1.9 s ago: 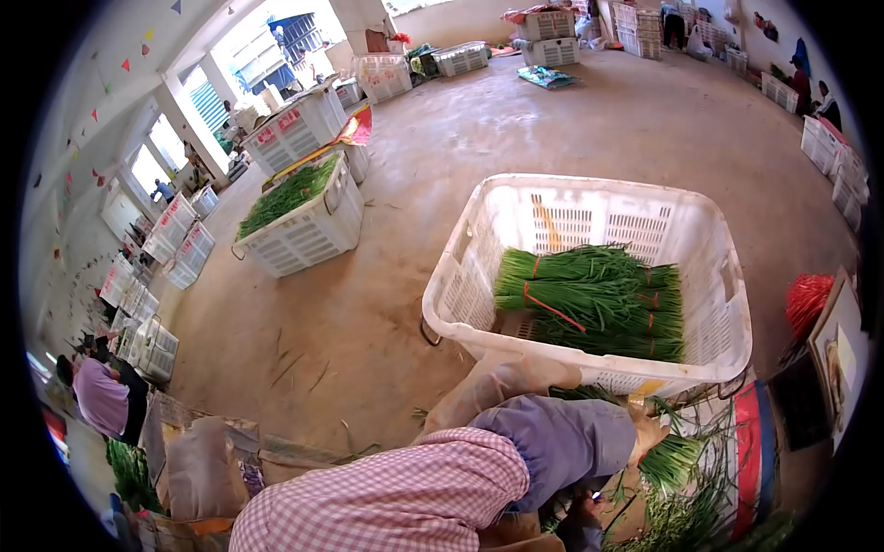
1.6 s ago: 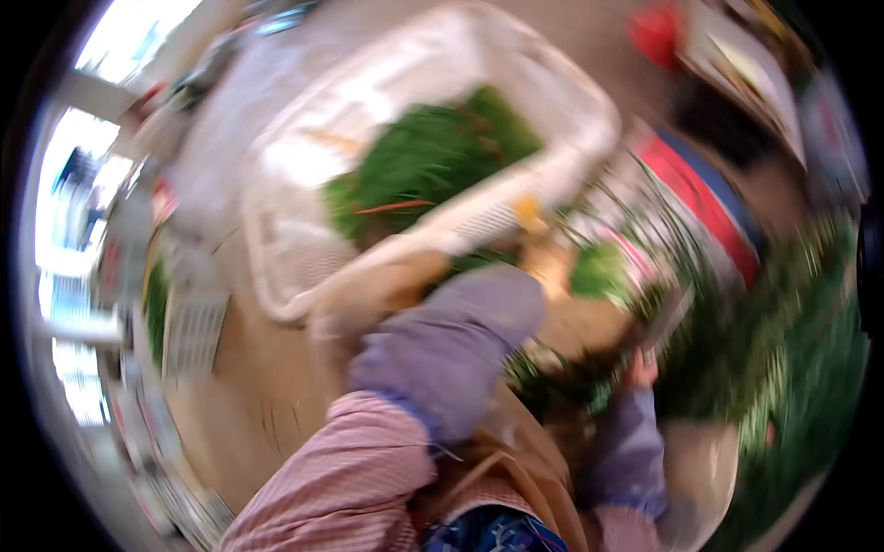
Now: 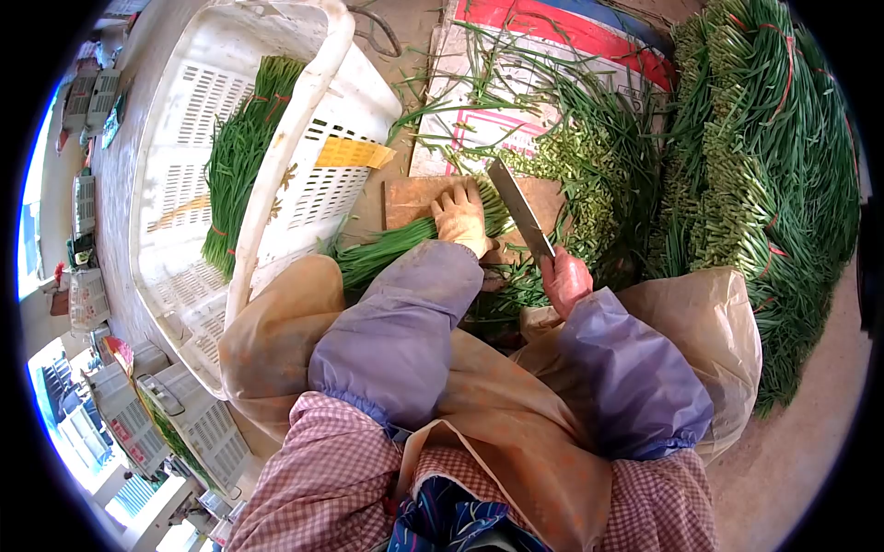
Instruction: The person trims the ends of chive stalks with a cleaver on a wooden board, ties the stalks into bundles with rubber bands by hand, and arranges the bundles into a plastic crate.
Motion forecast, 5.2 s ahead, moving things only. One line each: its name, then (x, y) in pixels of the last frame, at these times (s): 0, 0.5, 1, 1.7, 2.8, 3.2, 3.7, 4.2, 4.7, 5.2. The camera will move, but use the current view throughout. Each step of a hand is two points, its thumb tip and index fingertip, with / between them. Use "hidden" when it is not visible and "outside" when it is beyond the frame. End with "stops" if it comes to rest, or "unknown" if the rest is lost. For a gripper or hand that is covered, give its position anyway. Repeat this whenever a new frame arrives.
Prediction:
steel cleaver: (521, 210) (498, 183) (511, 206) (586, 199) stops
chive bundle with red band: (412, 239) (411, 235) (410, 234) (507, 154) (432, 235) (450, 222) (447, 199) (476, 207) (442, 207) (420, 230)
left hand: (487, 237)/(466, 183) (488, 233)/(475, 194) (487, 237)/(472, 178) (536, 222)/(475, 123) (419, 406)/(381, 304) (410, 460)/(348, 319) (395, 395)/(337, 308) (433, 386)/(382, 304) (404, 366)/(343, 273) (388, 351)/(310, 281)
right hand: (543, 260)/(553, 264) (519, 230)/(528, 233) (529, 251)/(540, 250) (485, 264)/(541, 160) (351, 482)/(294, 472) (398, 390)/(416, 345) (414, 269)/(448, 258) (627, 336)/(594, 264) (440, 459)/(434, 450) (369, 394)/(401, 401)

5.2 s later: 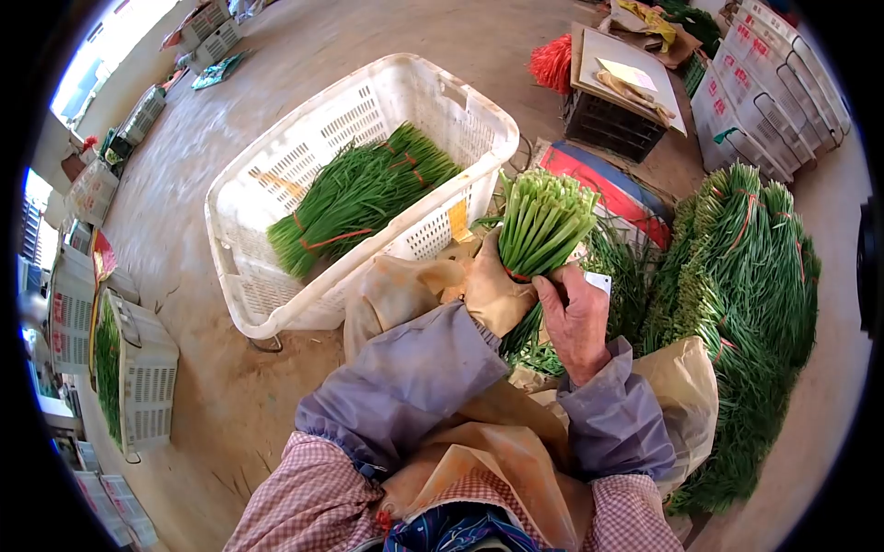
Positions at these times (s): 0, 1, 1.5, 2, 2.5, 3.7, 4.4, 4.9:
chive bundle with red band: (533, 255) (542, 258) (543, 247) (383, 140) (354, 254) (346, 229) stops
chive bundle with red band: hidden hidden hidden hidden hidden hidden (730, 469) (739, 423)
white plastic crate with yellow tape: (356, 197) (356, 197) (356, 197) (351, 211) (348, 230) (355, 188) stops
left hand: (545, 270)/(527, 225) (556, 279)/(520, 226) (523, 260)/(491, 208) (229, 265)/(219, 259) (228, 268)/(230, 262) (217, 263)/(213, 248) (573, 313)/(571, 277) (601, 383)/(604, 358)
right hand: (540, 278)/(552, 288) (675, 283)/(668, 291) (501, 293)/(532, 243) (372, 147)/(332, 120) (336, 262)/(312, 259) (720, 294)/(719, 286) (722, 502)/(724, 504) (610, 400)/(621, 376)

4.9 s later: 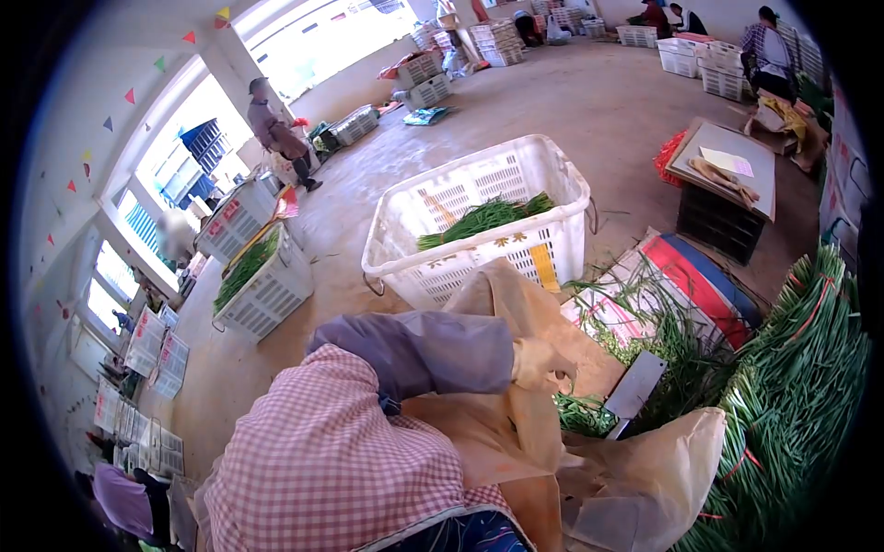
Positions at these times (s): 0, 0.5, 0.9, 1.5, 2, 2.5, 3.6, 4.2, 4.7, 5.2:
chive bundle with red band: outside (754, 431) (728, 270) (515, 261) (493, 320) (496, 320) (480, 358) (487, 356) (487, 348) (486, 348)
left hand: (551, 389)/(570, 375) (545, 362)/(574, 338) (426, 237)/(497, 140) (392, 236)/(413, 206) (344, 320)/(366, 311) (443, 275)/(450, 230) (381, 288)/(403, 244) (387, 343)/(419, 296) (389, 336)/(428, 296) (389, 339)/(429, 298)
right hand: (585, 453)/(611, 437) (594, 415)/(640, 396) (560, 297)/(627, 248) (476, 298)/(489, 242) (460, 312)/(459, 283) (454, 308)/(444, 280) (467, 340)/(476, 323) (596, 317)/(604, 307) (488, 319)/(486, 306) (491, 297)/(497, 300)

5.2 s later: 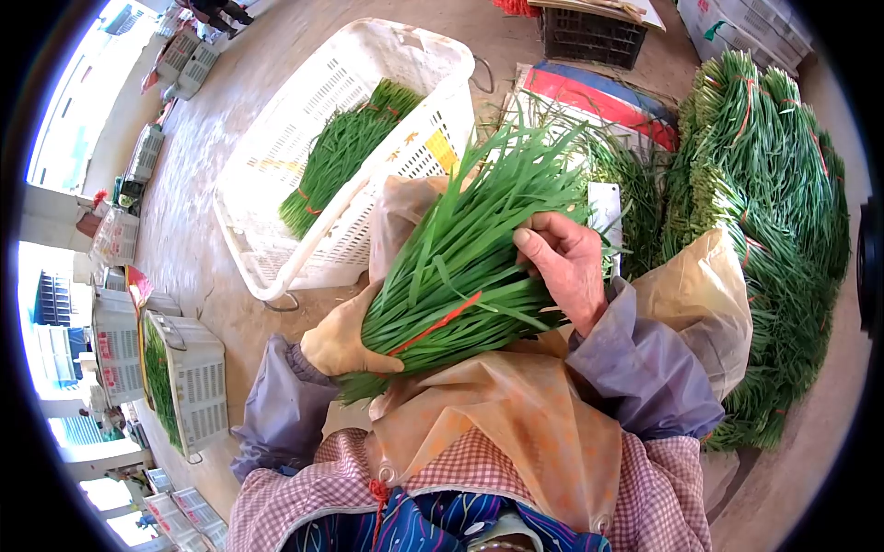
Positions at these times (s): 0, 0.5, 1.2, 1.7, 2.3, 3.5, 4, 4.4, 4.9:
chive bundle with red band: (460, 276) (462, 272) (458, 270) (462, 275) (479, 248) (504, 172) (498, 171) (484, 212) (488, 204)
left hand: (403, 372)/(396, 280) (407, 371)/(398, 281) (405, 368)/(396, 280) (408, 367)/(399, 280) (391, 327)/(382, 233) (486, 179)/(527, 123) (527, 197)/(519, 153) (534, 234)/(528, 184) (532, 223)/(518, 172)
right hand: (517, 235)/(516, 233) (492, 246)/(492, 227) (539, 246)/(538, 229) (484, 298)/(497, 295) (658, 226)/(664, 210) (497, 250)/(494, 216) (612, 250)/(618, 244) (610, 269)/(624, 250) (583, 242)/(585, 242)

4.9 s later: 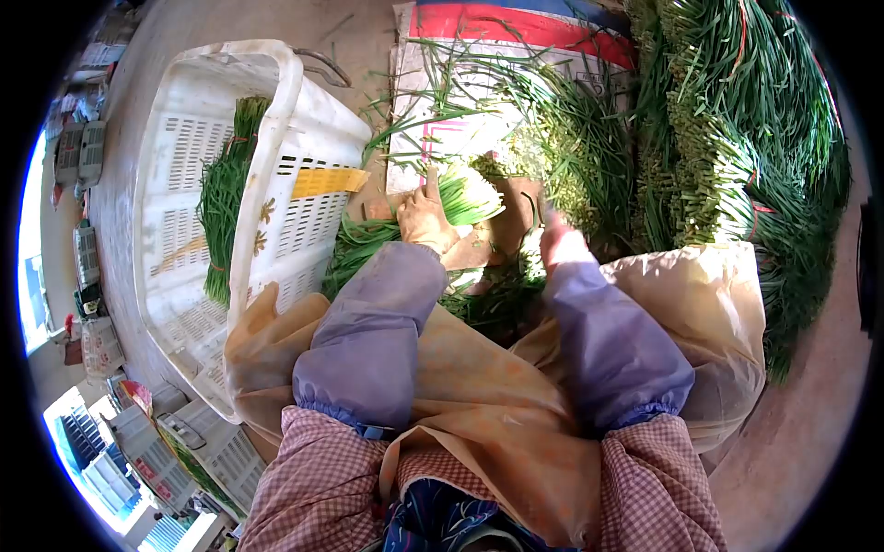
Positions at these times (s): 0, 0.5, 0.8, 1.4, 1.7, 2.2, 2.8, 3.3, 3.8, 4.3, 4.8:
steel cleaver: (544, 200) (516, 205) (497, 215) (476, 189) (487, 204) (552, 185) hidden hidden (556, 193) stops
chive bundle with red band: (233, 214) (233, 214) (233, 214) (233, 214) (233, 214) (233, 214) (233, 214) (233, 214) (271, 248) (247, 255) (233, 253)
chive bundle with red band: (403, 228) (398, 245) (397, 244) (398, 242) (399, 239) (381, 242) (459, 213) (392, 96) (193, 189) (277, 295) (287, 258)
white plastic crate with yellow tape: (246, 214) (246, 214) (246, 214) (246, 214) (246, 214) (246, 214) (246, 214) (246, 214) (253, 230) (257, 248) (252, 237)
left hand: (467, 230)/(428, 168) (471, 238)/(448, 179) (458, 226)/(448, 196) (467, 227)/(457, 205) (467, 226)/(459, 211) (448, 253)/(418, 192) (406, 391)/(313, 214) (153, 325)/(140, 298) (263, 301)/(240, 269) (250, 302)/(238, 259) (251, 308)/(244, 273)
right hand: (539, 235)/(542, 228) (535, 257)/(544, 247) (523, 266)/(532, 262) (495, 239)/(505, 242) (499, 237)/(506, 238) (558, 225)/(573, 211) (435, 364)/(477, 217) (297, 270)/(273, 125) (156, 234)/(124, 234) (263, 299)/(251, 300) (197, 215)/(185, 207)

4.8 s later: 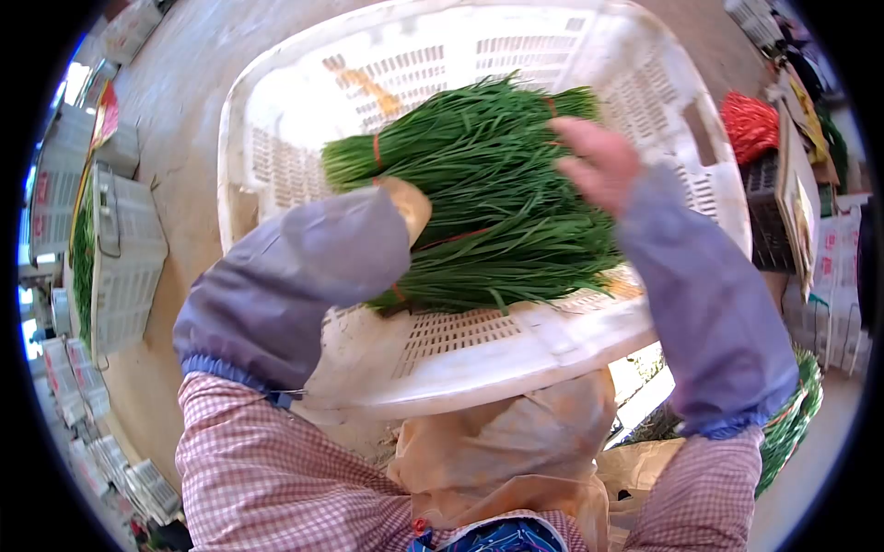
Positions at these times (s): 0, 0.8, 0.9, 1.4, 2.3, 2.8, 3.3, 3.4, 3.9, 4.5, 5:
white plastic crate with yellow tape: (481, 204) (497, 192) (491, 196) (476, 195) (483, 178) (519, 185) (651, 322) stops
left hand: (391, 255)/(414, 208) (424, 305)/(435, 240) (425, 304)/(436, 240) (424, 297)/(431, 239) (417, 274)/(424, 225) (463, 288)/(454, 229) (682, 463)/(709, 430) (675, 489)/(702, 462) (694, 501)/(715, 468) (829, 345)/(835, 310) (705, 482)/(720, 445)
right hand: (565, 173)/(556, 134) (622, 236)/(613, 225) (576, 218)/(569, 209) (528, 204)/(535, 203) (744, 340)/(738, 333) (618, 432)/(619, 420) (684, 546)/(691, 539) (679, 551)/(684, 545) (788, 470)/(798, 463) (766, 416)/(789, 413) (783, 445)/(791, 438)

